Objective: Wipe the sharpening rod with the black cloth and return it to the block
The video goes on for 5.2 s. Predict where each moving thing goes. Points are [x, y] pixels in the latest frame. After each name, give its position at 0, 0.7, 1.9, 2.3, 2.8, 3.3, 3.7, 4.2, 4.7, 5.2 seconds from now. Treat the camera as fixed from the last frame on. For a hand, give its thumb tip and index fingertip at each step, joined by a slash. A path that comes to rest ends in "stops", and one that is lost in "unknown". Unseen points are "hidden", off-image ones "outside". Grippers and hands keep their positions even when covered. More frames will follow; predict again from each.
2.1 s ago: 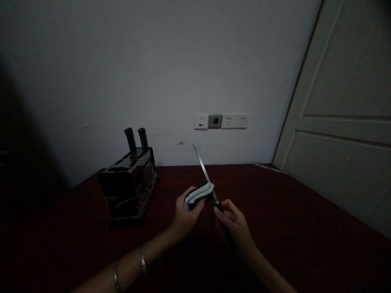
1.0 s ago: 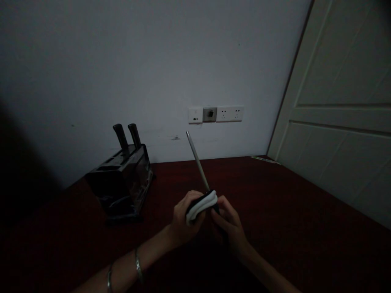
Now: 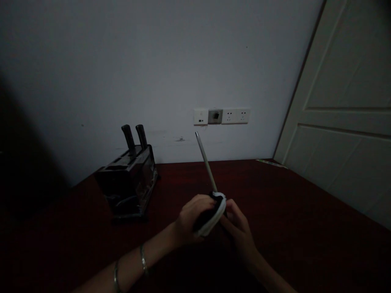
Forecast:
black cloth with white underside: [210, 216] [204, 206] [206, 210] [205, 207] [208, 214] [207, 212] [206, 211] [191, 192] [196, 197] [209, 209]
left hand: [214, 230]/[217, 209] [205, 212]/[208, 201] [208, 218]/[211, 207] [205, 213]/[208, 204] [209, 221]/[211, 208] [208, 223]/[211, 210] [207, 218]/[209, 208] [194, 195]/[191, 188] [199, 201]/[198, 193] [210, 217]/[213, 206]
right hand: [217, 214]/[220, 211] [221, 210]/[219, 214] [220, 210]/[213, 211] [223, 208]/[221, 220] [217, 212]/[215, 212] [219, 210]/[215, 212] [221, 208]/[217, 217] [224, 205]/[217, 211] [217, 208]/[212, 213] [219, 208]/[219, 216]

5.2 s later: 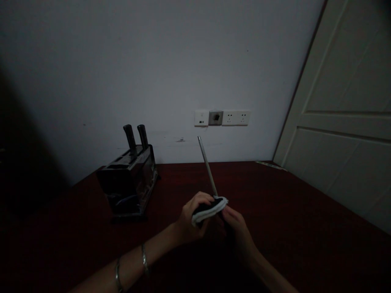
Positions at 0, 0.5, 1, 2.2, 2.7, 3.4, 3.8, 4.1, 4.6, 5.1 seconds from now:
sharpening rod with black handle: [214, 191] [214, 191] [218, 192] [215, 193] [218, 193] [220, 192] [220, 193] [218, 195] [222, 194] [221, 193]
black cloth with white underside: [209, 209] [207, 210] [195, 197] [206, 208] [200, 199] [211, 213] [208, 223] [210, 224] [202, 230] [202, 230]
left hand: [210, 218]/[213, 207] [206, 216]/[209, 208] [198, 200]/[196, 192] [207, 213]/[208, 204] [200, 202]/[200, 194] [203, 218]/[216, 204] [225, 257]/[218, 215] [218, 244]/[213, 222] [229, 245]/[235, 232] [233, 245]/[236, 235]
right hand: [219, 209]/[218, 217] [221, 208]/[217, 217] [217, 208]/[221, 215] [220, 208]/[216, 213] [225, 206]/[216, 212] [225, 204]/[220, 213] [225, 205]/[217, 210] [223, 203]/[215, 209] [224, 201]/[217, 204] [224, 202]/[216, 204]

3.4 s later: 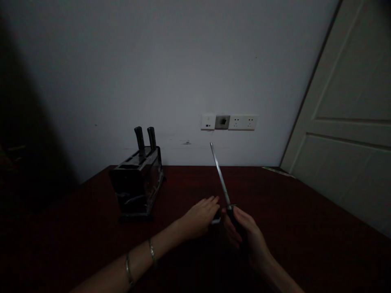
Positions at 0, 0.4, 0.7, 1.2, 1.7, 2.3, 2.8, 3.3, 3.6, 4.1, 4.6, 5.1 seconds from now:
sharpening rod with black handle: [227, 196] [227, 198] [225, 199] [229, 199] [228, 198] [234, 193] [175, 80] [136, 60] [124, 81] [127, 104] [132, 110] [134, 112]
black cloth with white underside: [216, 217] [213, 228] [215, 229] [207, 234] stops
left hand: [208, 222]/[222, 208] [231, 264]/[223, 220] [224, 250]/[219, 226] [236, 251]/[243, 238] [241, 251]/[243, 242] [236, 251]/[253, 244] [154, 13]/[160, 8] outside [121, 13]/[114, 18] [125, 51]/[122, 56] [132, 64]/[129, 67] [135, 70]/[132, 72]
right hand: [232, 209]/[227, 218] [232, 209]/[224, 214] [230, 208]/[222, 214] [231, 206]/[223, 209] [230, 207]/[222, 209] [240, 210]/[223, 222] [226, 212]/[215, 230] [224, 215]/[214, 231] stops

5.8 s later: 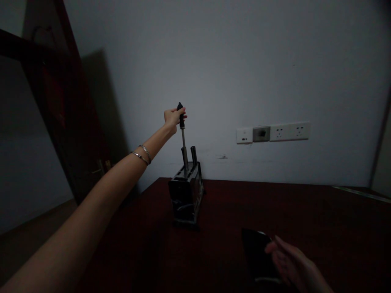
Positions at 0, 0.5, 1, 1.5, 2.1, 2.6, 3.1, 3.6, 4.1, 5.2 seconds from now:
sharpening rod with black handle: [183, 137] [183, 137] [183, 137] [183, 138] [185, 145] [186, 155] [187, 159] [187, 161] stops
left hand: [185, 109]/[184, 110] [185, 109]/[183, 111] [185, 109]/[183, 110] [185, 110]/[184, 112] [187, 118]/[186, 120] [188, 131]/[187, 132] [191, 140]/[190, 141] [192, 145]/[191, 145] [191, 146]/[189, 147] [191, 150]/[189, 151]

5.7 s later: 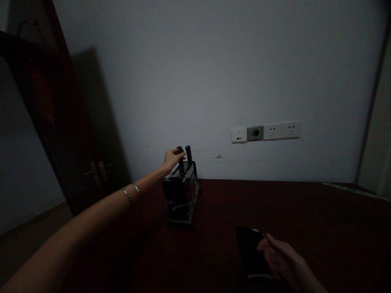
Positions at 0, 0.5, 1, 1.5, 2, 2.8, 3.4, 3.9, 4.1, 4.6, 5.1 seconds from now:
black cloth with white underside: [251, 252] [251, 252] [251, 252] [251, 252] [251, 252] [257, 252] [258, 253] [289, 234] [309, 240] outside outside
left hand: [187, 153]/[184, 154] [188, 154]/[181, 154] [187, 155]/[181, 153] [188, 156]/[180, 152] [185, 150]/[176, 147] [258, 226]/[268, 230] [254, 227]/[255, 228] [279, 209]/[278, 211] [295, 217]/[290, 204] [333, 244]/[327, 230] outside/[375, 290]
right hand: [267, 234]/[259, 251] [267, 234]/[260, 251] [266, 234]/[259, 251] [267, 235]/[259, 251] [266, 236]/[259, 252] [272, 242]/[270, 244] [269, 245]/[269, 250] [306, 231]/[295, 220] [323, 226]/[310, 215] [377, 242]/[358, 226] outside

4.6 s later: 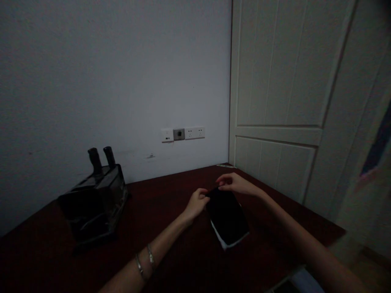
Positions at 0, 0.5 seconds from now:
black cloth with white underside: [227, 217] [229, 228]
left hand: [209, 199]/[209, 193] [227, 238]/[224, 214]
right hand: [220, 189]/[217, 184] [230, 239]/[223, 219]

